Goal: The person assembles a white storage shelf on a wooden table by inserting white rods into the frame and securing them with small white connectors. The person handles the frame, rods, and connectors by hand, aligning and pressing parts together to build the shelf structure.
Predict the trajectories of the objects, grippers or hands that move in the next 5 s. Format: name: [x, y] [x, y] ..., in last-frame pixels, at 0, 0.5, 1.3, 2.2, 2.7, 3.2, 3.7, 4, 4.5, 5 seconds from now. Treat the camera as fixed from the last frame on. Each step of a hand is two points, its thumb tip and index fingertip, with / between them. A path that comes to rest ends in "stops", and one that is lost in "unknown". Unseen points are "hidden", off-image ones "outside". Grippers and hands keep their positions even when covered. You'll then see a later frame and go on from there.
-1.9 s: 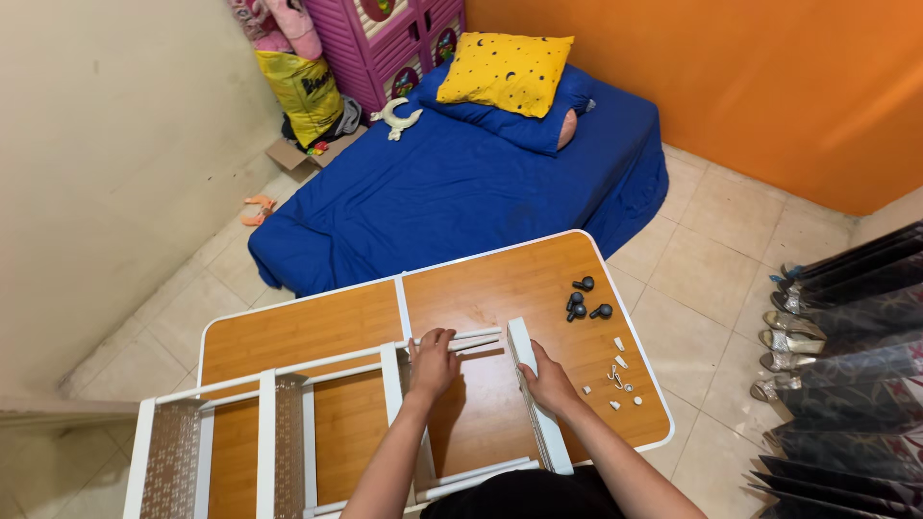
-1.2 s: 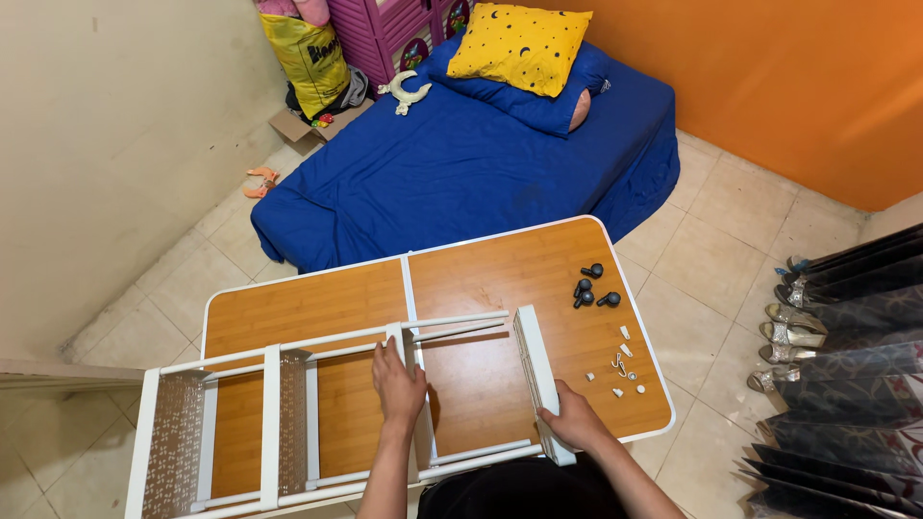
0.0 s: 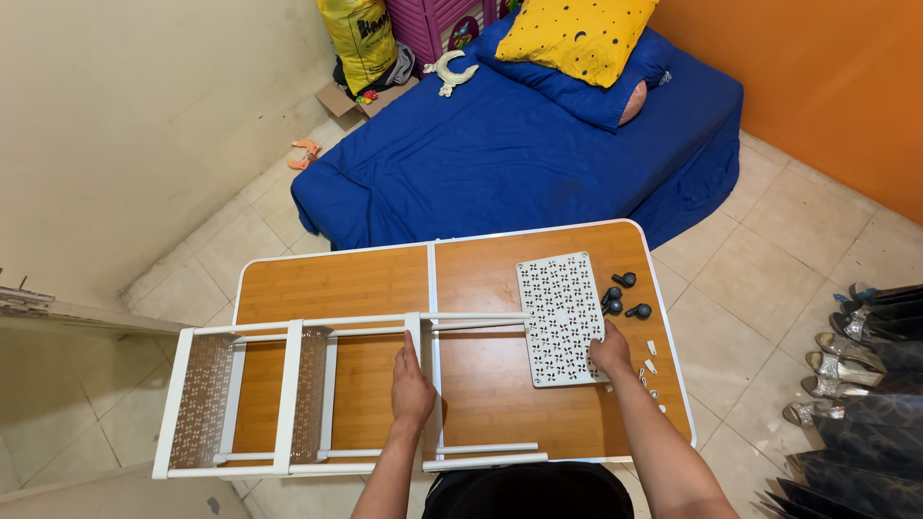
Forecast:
white shelf frame: [306, 395] [305, 399] [301, 402] [305, 399] [302, 400] [292, 383] [285, 371] stops
white rod: [487, 461] [487, 461] [487, 461] [498, 460] [492, 460] [469, 458] [458, 435] [460, 428] [463, 428] [469, 424]
left hand: [416, 376]/[403, 331] [417, 378]/[403, 335] [433, 386]/[400, 341] [433, 434]/[402, 390] [437, 431]/[402, 384] [428, 429]/[394, 373] [420, 406]/[384, 356] [415, 402]/[382, 355] [418, 401]/[386, 358] [417, 432]/[417, 423]
right hand: [594, 336]/[601, 315] [594, 330]/[595, 312] [464, 458]/[466, 432] [507, 461]/[497, 452] [491, 466]/[484, 451] [463, 463]/[458, 452] [455, 437]/[453, 424] [465, 430]/[462, 418] [463, 433]/[462, 420] [468, 425]/[467, 418]

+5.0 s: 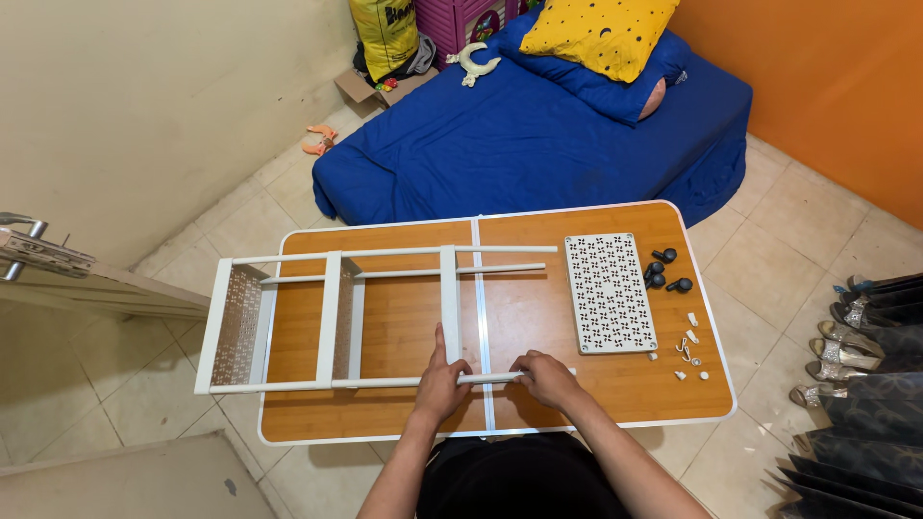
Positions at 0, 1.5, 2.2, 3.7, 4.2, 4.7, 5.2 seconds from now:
left hand: [469, 385]/[469, 376] [466, 384]/[469, 346] [460, 380]/[465, 356] [473, 388]/[455, 334] [428, 340]/[383, 329] [455, 338]/[427, 332] [482, 349]/[442, 328]
right hand: [517, 379]/[515, 373] [486, 385]/[488, 375] [492, 379]/[493, 371] [487, 383]/[497, 388] stops

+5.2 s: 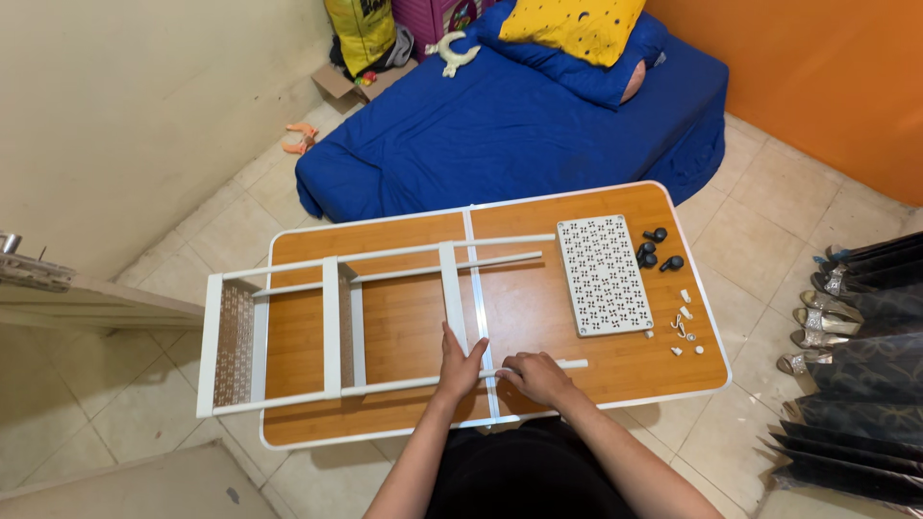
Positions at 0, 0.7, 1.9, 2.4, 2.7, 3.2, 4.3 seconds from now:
left hand: [486, 338]/[443, 321] [459, 329]/[420, 318] [477, 335]/[431, 320] [484, 354]/[439, 315] [479, 366]/[462, 314] stops

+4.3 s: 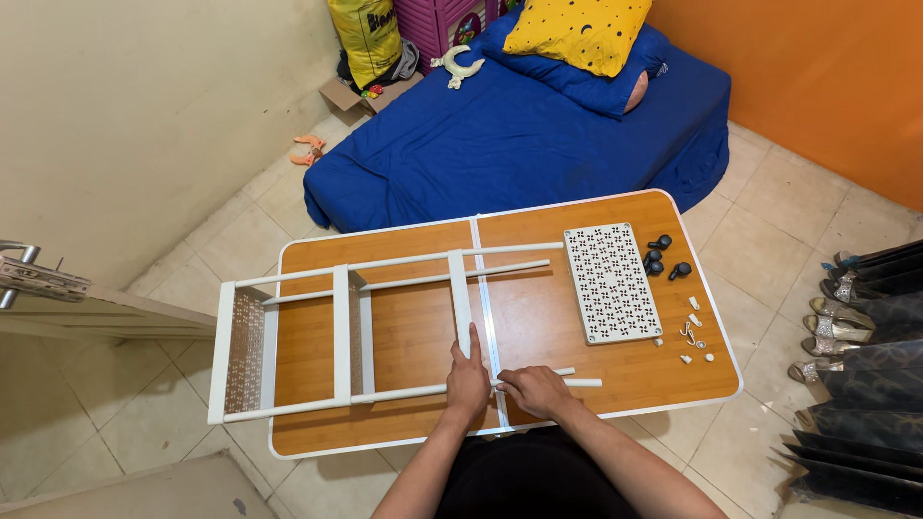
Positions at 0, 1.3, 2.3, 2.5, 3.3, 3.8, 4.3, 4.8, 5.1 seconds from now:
white rod: [544, 382] [534, 385] [511, 384] [507, 390] [482, 405] [486, 354] [532, 314] [596, 285] [589, 293]
left hand: [480, 371]/[468, 324] [480, 369]/[470, 324] [476, 364]/[465, 325] [475, 364]/[464, 322] [470, 355]/[463, 316] [469, 355]/[460, 318] [469, 359]/[460, 320] stops
right hand: [500, 385]/[500, 384] [500, 389]/[510, 386] [493, 387]/[501, 387] [492, 387]/[499, 387] [500, 386]/[507, 398] [525, 353]/[520, 347] [553, 325]/[551, 314] [562, 311]/[562, 300] [557, 312]/[560, 309]

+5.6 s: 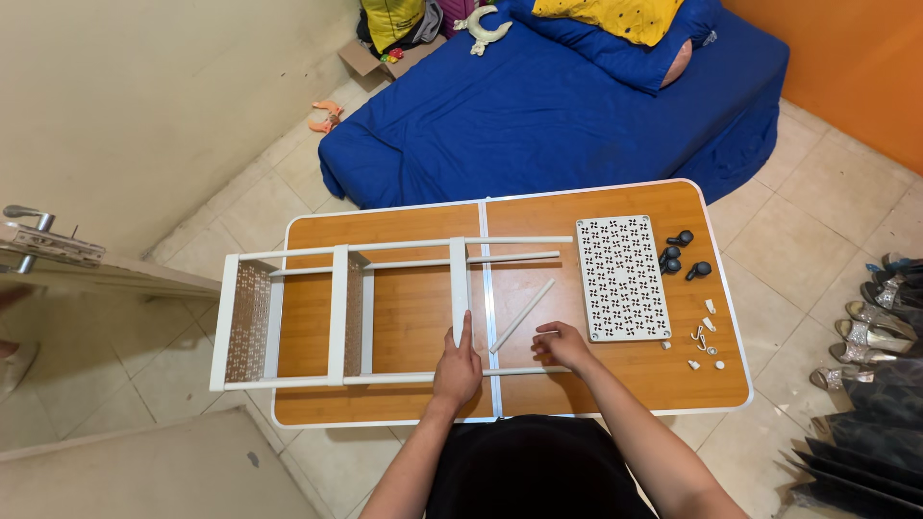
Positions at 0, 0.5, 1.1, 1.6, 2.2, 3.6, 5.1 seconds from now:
white shelf frame: [349, 316] [339, 320] [360, 333] [345, 333] [342, 350] [342, 338] [347, 337]
left hand: [471, 351]/[466, 312] [472, 353]/[434, 310] [486, 373]/[463, 329] [488, 366]/[459, 322] [482, 382]/[476, 346] [488, 383]/[492, 363] [460, 319]/[427, 309]
right hand: [541, 337]/[537, 331] [514, 346]/[506, 341] [465, 330]/[475, 318] [462, 330]/[462, 313] [480, 367]/[477, 358] [491, 379]/[483, 367] [515, 375]/[510, 363]

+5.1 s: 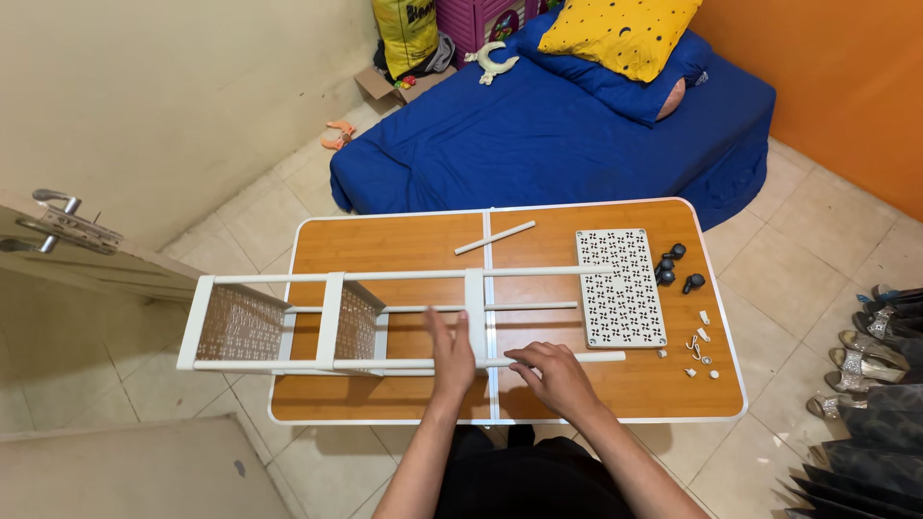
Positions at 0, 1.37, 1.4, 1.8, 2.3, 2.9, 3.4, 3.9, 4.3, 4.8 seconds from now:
left hand: [461, 313]/[429, 305] [461, 312]/[413, 299] [466, 311]/[416, 296] [457, 311]/[414, 301] [472, 314]/[424, 298] [468, 310]/[420, 298] [482, 338]/[454, 297] [480, 338]/[466, 293] stops
right hand: [511, 368]/[507, 356] [498, 369]/[492, 356] [497, 369]/[491, 356] [496, 368]/[486, 355] [494, 368]/[484, 356] [495, 369]/[485, 356] [496, 371]/[495, 359] stops

